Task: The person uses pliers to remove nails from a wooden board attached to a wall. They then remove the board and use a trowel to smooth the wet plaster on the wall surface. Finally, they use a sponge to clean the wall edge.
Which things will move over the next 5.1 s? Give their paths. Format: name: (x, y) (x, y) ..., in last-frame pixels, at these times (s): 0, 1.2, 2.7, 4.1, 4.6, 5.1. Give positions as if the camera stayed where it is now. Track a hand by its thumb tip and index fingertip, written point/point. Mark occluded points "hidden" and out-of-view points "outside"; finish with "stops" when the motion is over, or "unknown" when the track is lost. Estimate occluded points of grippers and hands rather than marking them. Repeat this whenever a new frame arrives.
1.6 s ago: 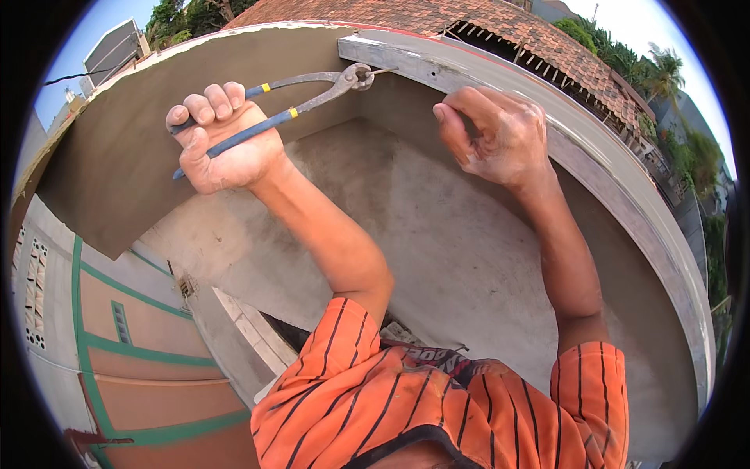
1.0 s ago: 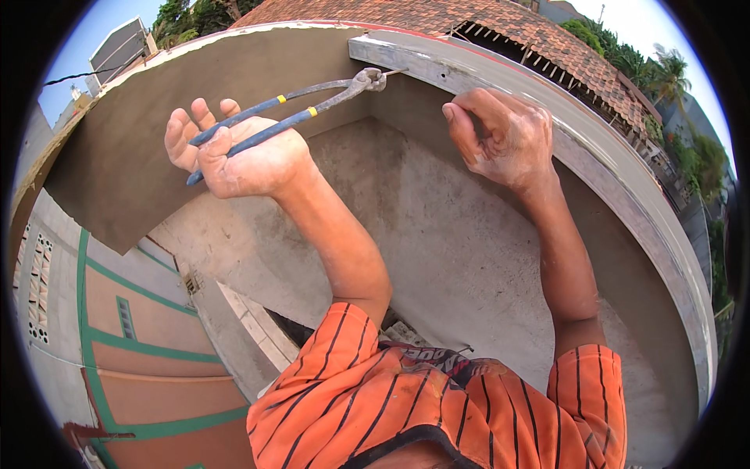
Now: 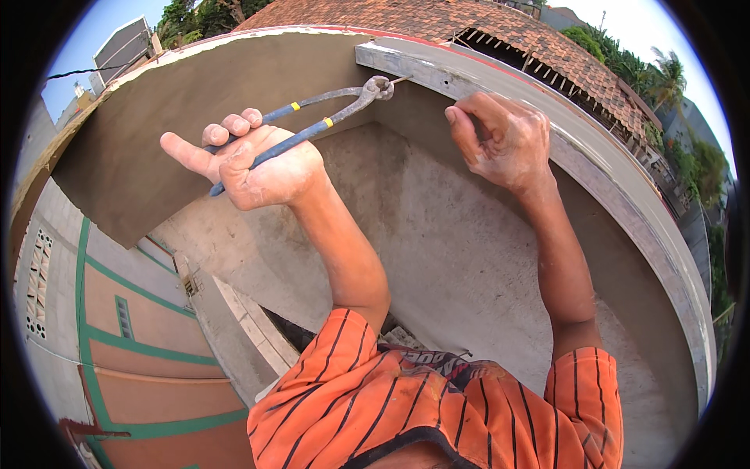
blue-handled pliers: (321, 110) (452, 2) (499, 325) outside outside hidden
left hand: (239, 152)/(177, 139) (394, 97)/(362, 66) (487, 235)/(486, 224) (649, 368)/(651, 368) (641, 389)/(642, 389) (661, 433)/(663, 438)
right hand: (456, 112)/(468, 118) outside (489, 331)/(490, 328) outside outside unknown

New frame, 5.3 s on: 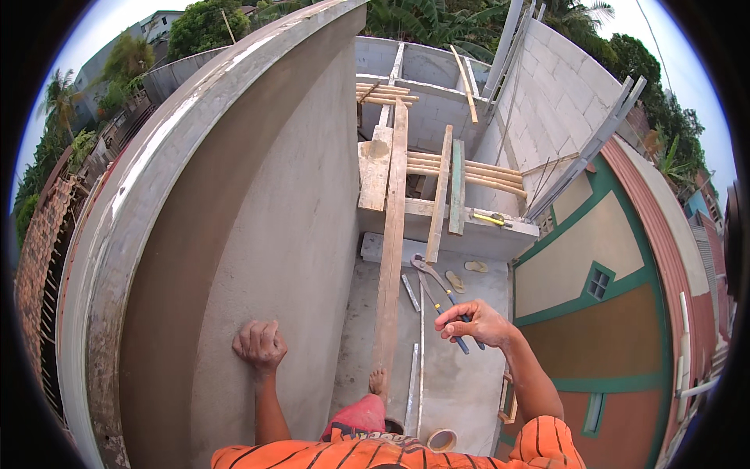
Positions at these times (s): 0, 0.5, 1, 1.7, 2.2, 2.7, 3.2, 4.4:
blue-handled pliers: (442, 299) (489, 366) (467, 274) (443, 96) (478, 81) (428, 56) (399, 7) (395, 6)
left hand: (266, 326)/(274, 324) (269, 313)/(272, 307) (308, 214)/(307, 206) (397, 116)/(392, 110) (364, 85)/(355, 82) (365, 79)/(357, 76) (402, 4)/outside (402, 5)/outside
right hand: (453, 327)/(443, 320) (481, 369)/(487, 363) (470, 293)/(473, 284) (468, 115)/(456, 96) (480, 100)/(472, 90) (447, 73)/(432, 63) (428, 16)/(411, 11) (424, 8)/(412, 6)

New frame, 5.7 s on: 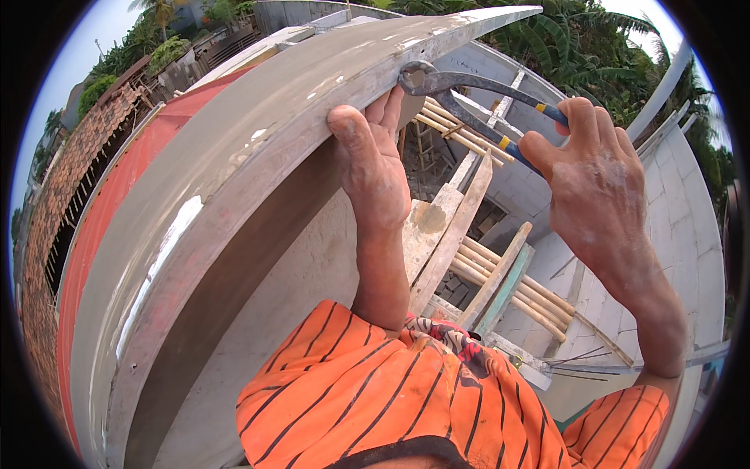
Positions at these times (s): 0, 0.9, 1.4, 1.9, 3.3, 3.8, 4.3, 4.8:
blue-handled pliers: (492, 111) (496, 120) (502, 136) (502, 129) (489, 54) (442, 80) (490, 98) (479, 9)
left hand: (327, 126)/(339, 66) (329, 136)/(346, 72) (340, 139)/(355, 76) (346, 129)/(367, 72) (360, 118)/(327, 99) (356, 122)/(316, 105) (359, 124)/(327, 99) (365, 121)/(340, 99)
right hand: (579, 170)/(543, 149) (573, 189)/(548, 174) (572, 207)/(548, 194) (583, 205)/(547, 182) (502, 30)/(482, 21) (435, 83)/(434, 60) (516, 103)/(484, 79) (517, 19)/outside

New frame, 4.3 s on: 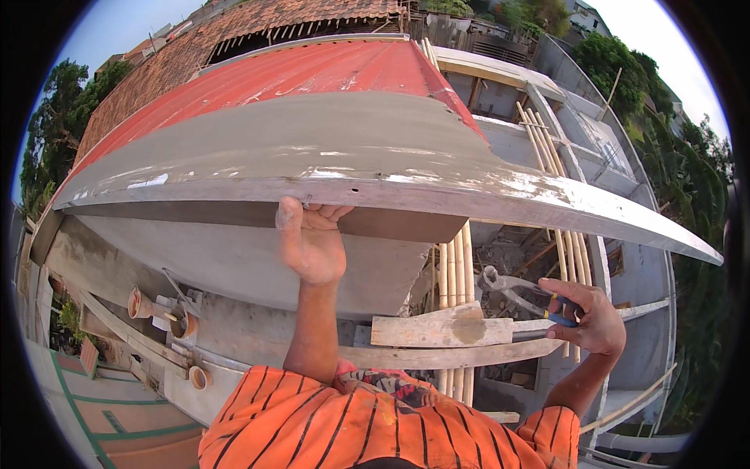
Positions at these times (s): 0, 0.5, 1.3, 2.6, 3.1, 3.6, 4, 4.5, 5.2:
blue-handled pliers: (533, 299) (580, 187) (592, 176) (599, 168) (574, 274) (572, 250) (575, 250) (531, 291) (297, 291)
left hand: (279, 203)/(304, 166) (294, 205)/(314, 173) (288, 205)/(309, 166) (281, 198)/(304, 157) (291, 206)/(302, 166) (284, 212)/(295, 165) (288, 208)/(305, 191) (305, 208)/(319, 170) (149, 218)/(134, 209)
right hand: (551, 331)/(550, 276) (630, 246)/(621, 173) (636, 229)/(614, 164) (637, 219)/(641, 158) (570, 251)/(560, 248) (583, 233)/(563, 208) (578, 234)/(564, 210) (521, 276)/(510, 265) (309, 313)/(306, 301)

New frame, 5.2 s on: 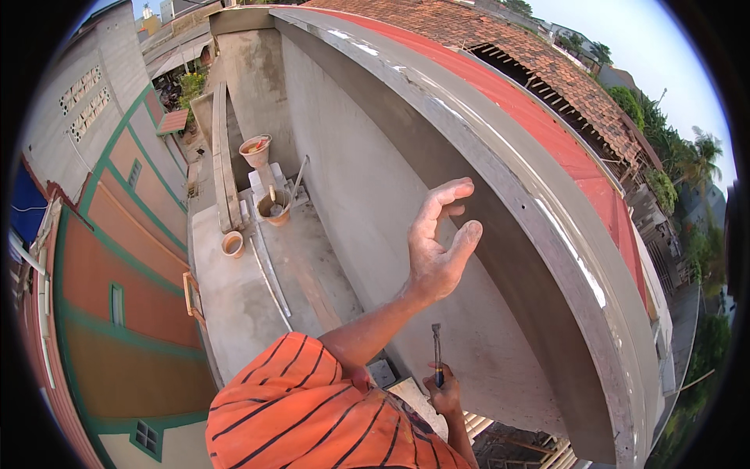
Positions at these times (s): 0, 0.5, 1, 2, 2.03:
blue-handled pliers: (437, 354) (389, 240) (367, 223) (364, 168) (364, 168)
left hand: (479, 228)/(471, 191) (423, 176)/(433, 124) (419, 171)/(427, 123) (380, 134)/(397, 104) (376, 130)/(389, 103)
right hand: (427, 379)/(434, 366) (391, 281)/(395, 268) (359, 248)/(357, 245) (366, 180)/(364, 175) (367, 180)/(365, 175)

